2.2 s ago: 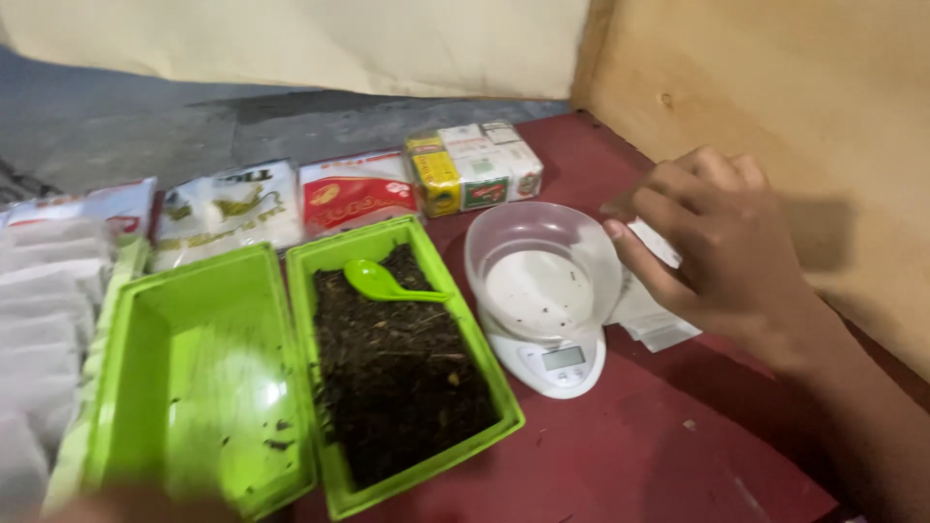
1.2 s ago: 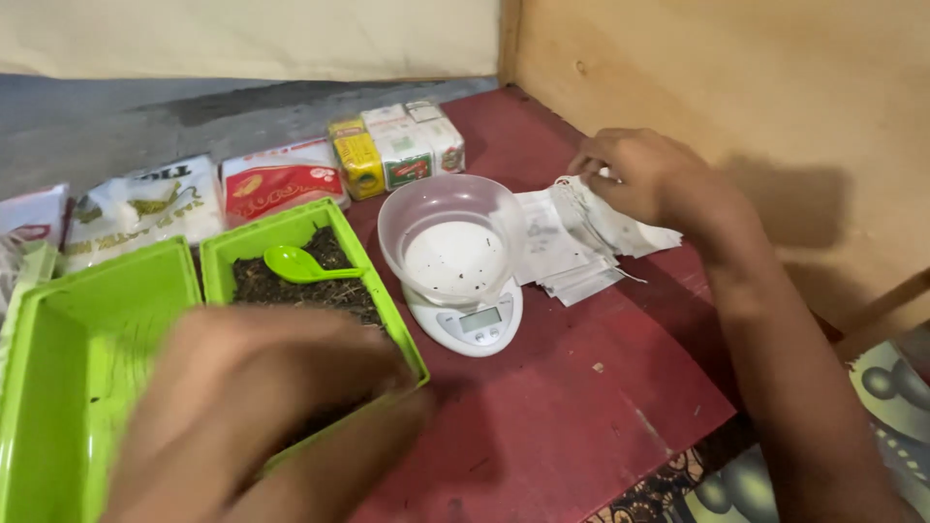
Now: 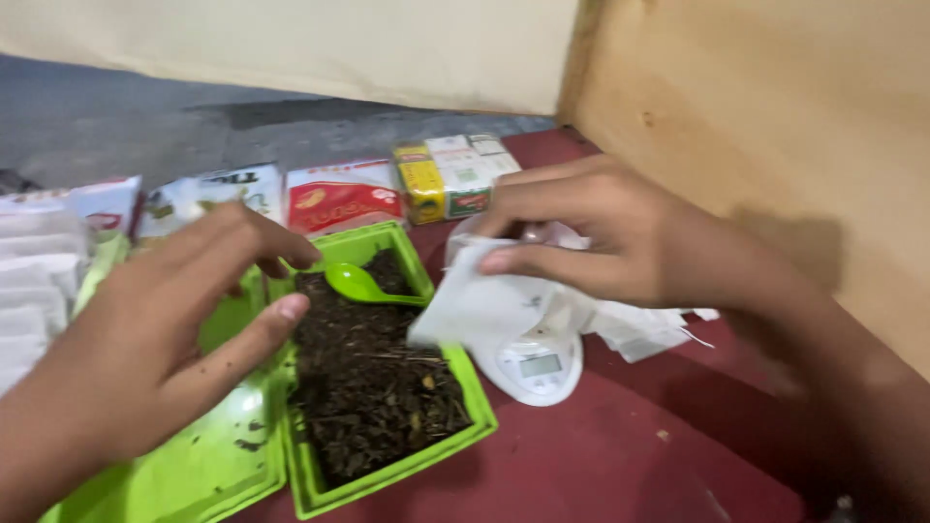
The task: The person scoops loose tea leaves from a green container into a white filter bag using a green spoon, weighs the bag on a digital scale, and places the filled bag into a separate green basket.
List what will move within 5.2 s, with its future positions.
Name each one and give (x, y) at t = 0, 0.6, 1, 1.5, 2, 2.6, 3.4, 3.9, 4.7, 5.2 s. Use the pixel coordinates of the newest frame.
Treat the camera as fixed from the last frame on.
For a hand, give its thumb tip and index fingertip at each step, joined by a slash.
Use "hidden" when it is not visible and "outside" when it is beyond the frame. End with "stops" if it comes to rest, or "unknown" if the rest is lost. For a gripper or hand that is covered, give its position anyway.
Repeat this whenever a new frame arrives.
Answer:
green plastic spoon: (368, 289) (368, 289) (357, 282) (359, 278) (336, 266) (302, 301) (315, 329) (352, 360) (356, 292) (364, 362)
white drawstring filter bag: (477, 302) (210, 287) (194, 280) (213, 305) (194, 289) (146, 291) (151, 288) (148, 282) (158, 292) (178, 296)
left hand: (301, 304)/(314, 270) (178, 271)/(169, 270) (163, 259)/(145, 260) (187, 273)/(161, 278) (163, 266)/(175, 252) (118, 233)/(92, 278) (105, 242)/(125, 247) (120, 238)/(136, 226) (134, 245)/(154, 235) (153, 253)/(174, 239)
right hand: (492, 268)/(473, 259) (352, 290)/(388, 275) (393, 262)/(404, 258) (381, 254)/(368, 246) (376, 249)/(387, 238) (331, 295)/(327, 289) (339, 318)/(310, 317) (335, 368)/(327, 359) (356, 286)/(341, 278) (364, 348)/(341, 356)

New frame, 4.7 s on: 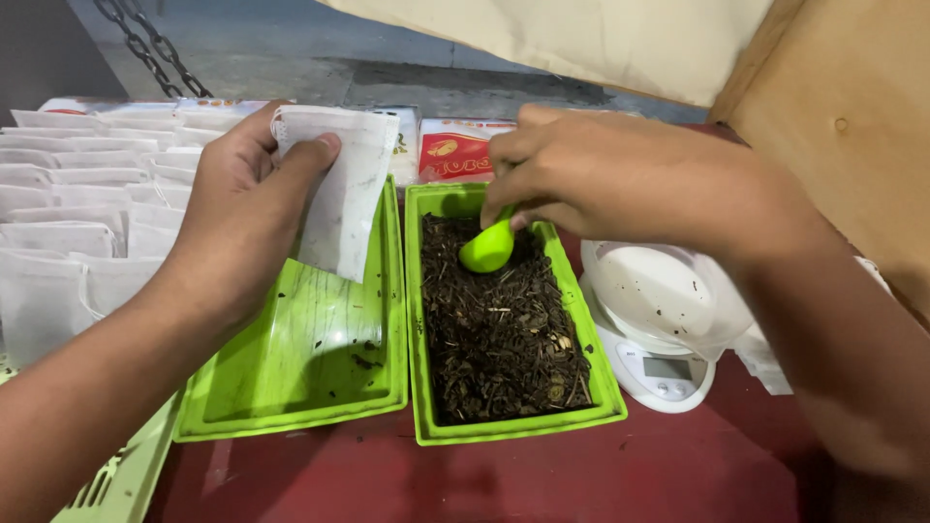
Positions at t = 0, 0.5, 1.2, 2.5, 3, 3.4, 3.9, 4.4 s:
green plastic spoon: (493, 243) (496, 312) (499, 185) (492, 298) (514, 256) (533, 185) (509, 178) (493, 184)
white drawstring filter bag: (339, 189) (351, 198) (380, 223) (382, 250) (391, 255) (404, 270) stops
left hand: (331, 138)/(349, 132) (342, 151)/(361, 143) (383, 180)/(381, 157) (396, 197)/(402, 212) (400, 201)/(406, 210) (432, 242)/(394, 239) (442, 271)/(406, 236) (436, 262)/(412, 232)
right hand: (513, 231)/(493, 221) (517, 294)/(487, 298) (562, 165)/(538, 138) (492, 273)/(497, 278) (521, 216)/(542, 225) (564, 150)/(570, 155) (523, 141)/(554, 147) (510, 145)/(544, 147)

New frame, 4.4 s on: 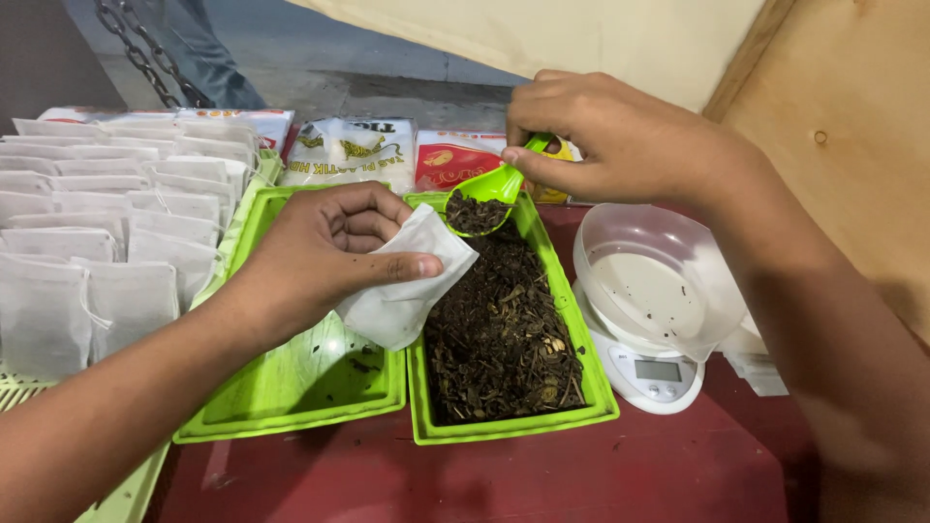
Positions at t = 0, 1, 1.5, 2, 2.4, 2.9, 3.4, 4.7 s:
green plastic spoon: (491, 195) (460, 165) (439, 151) (485, 195) (484, 232) (515, 187) (568, 290) (517, 305)
white drawstring filter bag: (408, 276) (436, 244) (421, 240) (402, 255) (414, 252) (388, 239) (397, 244) (383, 225)
left hand: (436, 270)/(413, 241) (435, 245)/(431, 201) (418, 213)/(432, 209) (416, 232)/(391, 228) (412, 224)/(405, 253) (378, 196)/(396, 217) (394, 213)/(418, 207) (378, 194)/(392, 206)
right hand: (508, 158)/(540, 159) (479, 144)/(502, 132) (473, 116)/(495, 115) (562, 186)/(523, 157) (500, 208)/(503, 212) (544, 160)/(548, 156) (600, 261)/(634, 253) (523, 279)/(528, 287)

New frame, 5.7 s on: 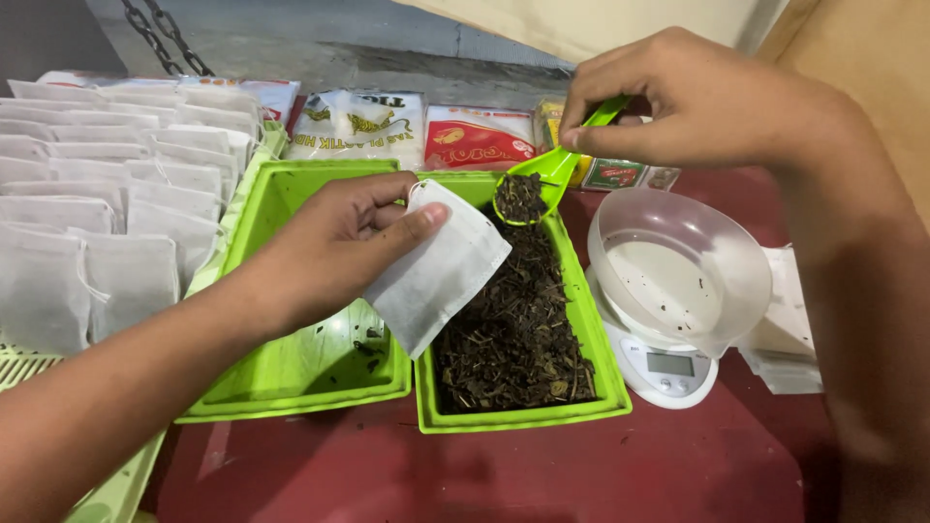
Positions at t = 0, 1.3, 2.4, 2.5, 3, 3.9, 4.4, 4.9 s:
green plastic spoon: (543, 176) (457, 141) (561, 291) (555, 312) (592, 311) (585, 296) (583, 350) (592, 361)
white drawstring filter bag: (436, 267) (440, 220) (367, 187) (371, 191) (414, 213) (430, 192) (453, 192) (444, 174)
left hand: (440, 216)/(447, 237) (409, 167)/(432, 199) (366, 156)/(360, 157) (370, 158)/(358, 154) (425, 251)/(447, 194) (447, 262)/(445, 176) (451, 274)/(447, 197) (440, 250)/(440, 189)
right hand: (572, 146)/(571, 148) (477, 87)/(496, 108) (657, 327)/(623, 293) (646, 338)/(614, 306) (667, 330)/(671, 313) (651, 323)/(646, 294) (633, 369)/(632, 334) (659, 367)/(662, 341)

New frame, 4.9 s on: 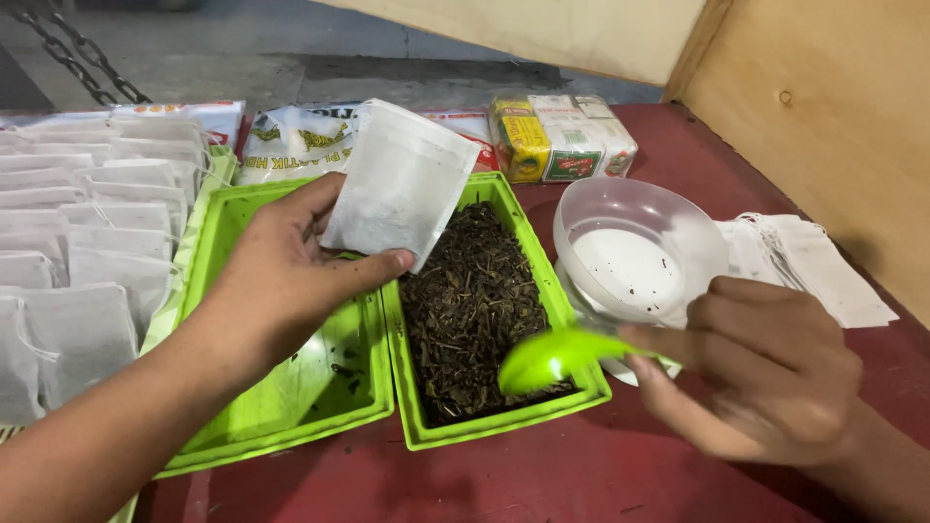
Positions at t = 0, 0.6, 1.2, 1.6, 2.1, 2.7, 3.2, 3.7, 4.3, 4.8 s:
green plastic spoon: (567, 353) (544, 311) (492, 226) (486, 235) (493, 255) (502, 233) (536, 170) (554, 143) (524, 154) (472, 150)
white drawstring filter bag: (401, 185) (402, 188) (376, 181) (378, 182) (374, 188) (398, 197) (431, 222) (443, 243) (455, 238) (444, 221)
left hand: (406, 261)/(400, 199) (408, 234)/(411, 209) (399, 244)/(390, 199) (401, 247)/(390, 208) (401, 242)/(390, 205) (419, 265)/(412, 214) (424, 284)/(403, 230) (430, 297)/(418, 254) (439, 303)/(432, 256) (433, 291)/(432, 248)
right hand: (630, 351)/(630, 326) (603, 321)/(597, 297) (520, 209)/(535, 203) (519, 206)/(509, 214) (505, 223)/(513, 232) (523, 198)/(526, 203) (565, 142)/(571, 148) (597, 105)/(600, 112) (539, 125)/(547, 119) (499, 116)/(505, 112)

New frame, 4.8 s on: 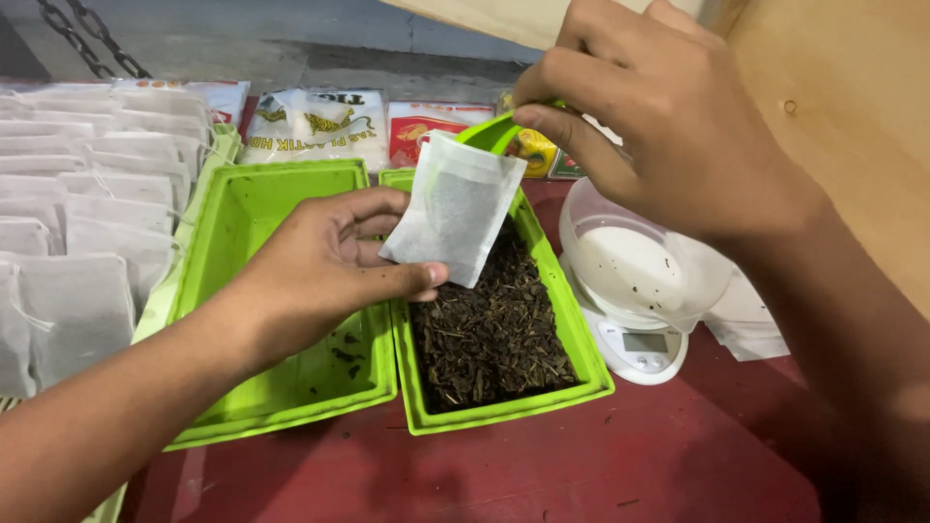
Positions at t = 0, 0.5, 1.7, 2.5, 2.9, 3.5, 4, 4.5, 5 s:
green plastic spoon: (494, 135) (487, 87) (548, 275) stops
white drawstring filter bag: (456, 209) (430, 204) (392, 215) (457, 256) (481, 251) (668, 254) (667, 231) (654, 258) (648, 253)
left hand: (442, 278)/(443, 236) (440, 274)/(443, 214) (437, 239)/(443, 195) (450, 224)/(461, 247) (475, 246)/(462, 228) (661, 258)/(652, 250) (655, 201)/(659, 186) (687, 195)/(651, 219) (682, 181)/(640, 213)
right hand: (520, 104)/(525, 101) (555, 46)/(563, 72) (487, 222)/(516, 195) (475, 205)/(496, 199) (489, 215)/(544, 198) (714, 253)/(768, 172) (704, 227)/(699, 222) (707, 212)/(672, 257) (712, 218)/(679, 240)

